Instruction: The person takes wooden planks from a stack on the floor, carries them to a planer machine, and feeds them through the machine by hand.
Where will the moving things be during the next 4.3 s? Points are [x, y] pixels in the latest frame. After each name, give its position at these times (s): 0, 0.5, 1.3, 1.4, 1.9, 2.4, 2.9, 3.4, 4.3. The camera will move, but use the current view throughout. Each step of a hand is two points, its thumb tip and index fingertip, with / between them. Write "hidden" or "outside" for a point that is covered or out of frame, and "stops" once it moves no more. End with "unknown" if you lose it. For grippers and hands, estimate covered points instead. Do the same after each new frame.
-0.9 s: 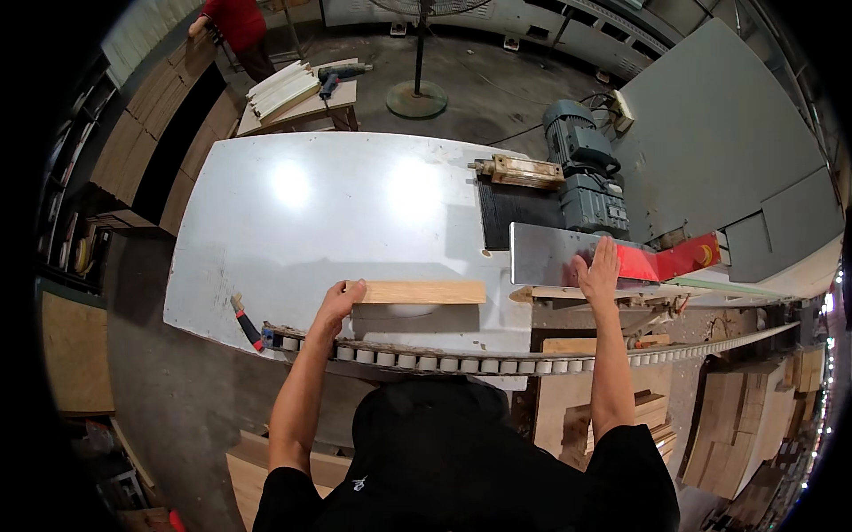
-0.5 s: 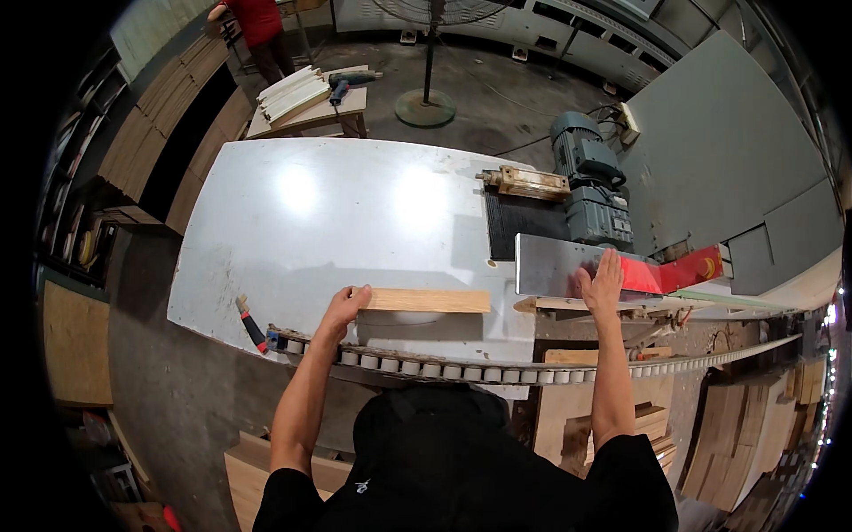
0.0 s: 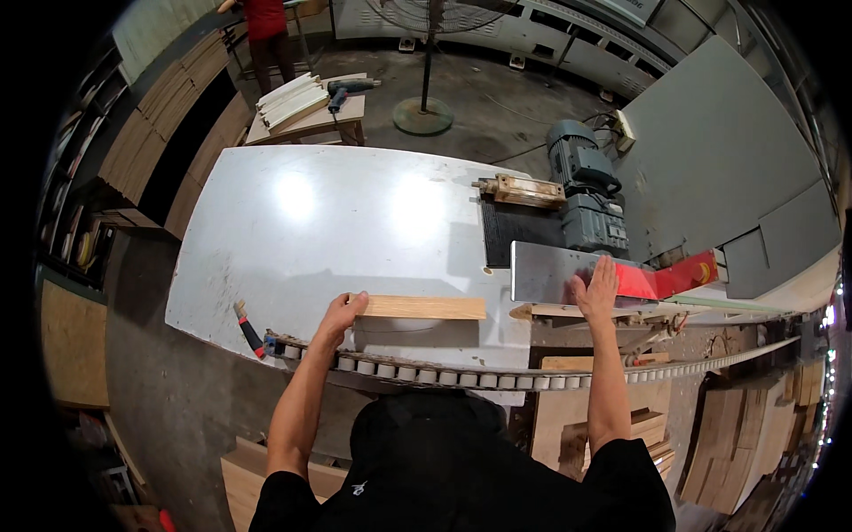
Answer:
left hand: [366, 294]/[358, 299] [365, 293]/[357, 299] [364, 291]/[359, 298] [363, 292]/[359, 299] [363, 292]/[359, 299] [360, 293]/[356, 298] [348, 287]/[347, 292] [347, 284]/[349, 292] [371, 307]/[337, 295]

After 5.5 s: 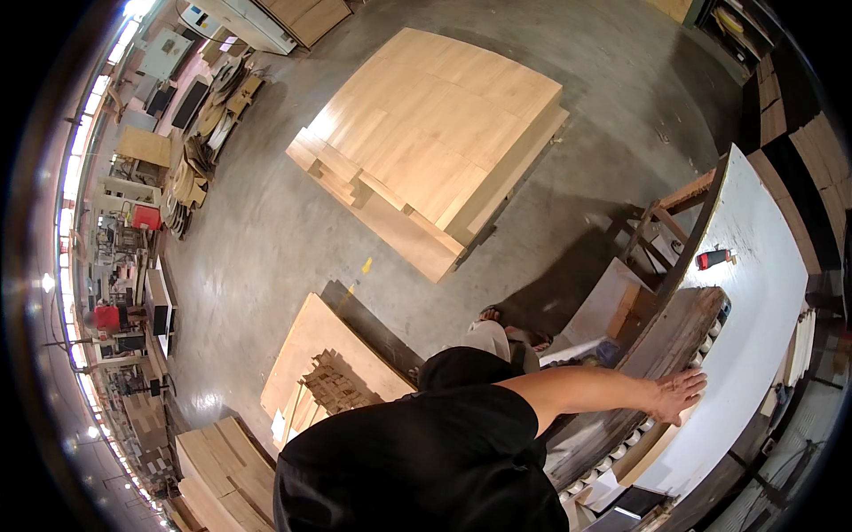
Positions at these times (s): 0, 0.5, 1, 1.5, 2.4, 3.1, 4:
left hand: [679, 427]/[700, 395] [554, 365]/[558, 345] [431, 325]/[424, 322] [446, 327]/[443, 326] [450, 324]/[448, 324] [447, 328]/[445, 327] [439, 331]/[435, 331]
right hand: [623, 457]/[639, 462] [613, 456]/[629, 458] [607, 456]/[620, 458] [603, 462]/[614, 463] [608, 470]/[615, 470] [598, 508]/[602, 507] outside

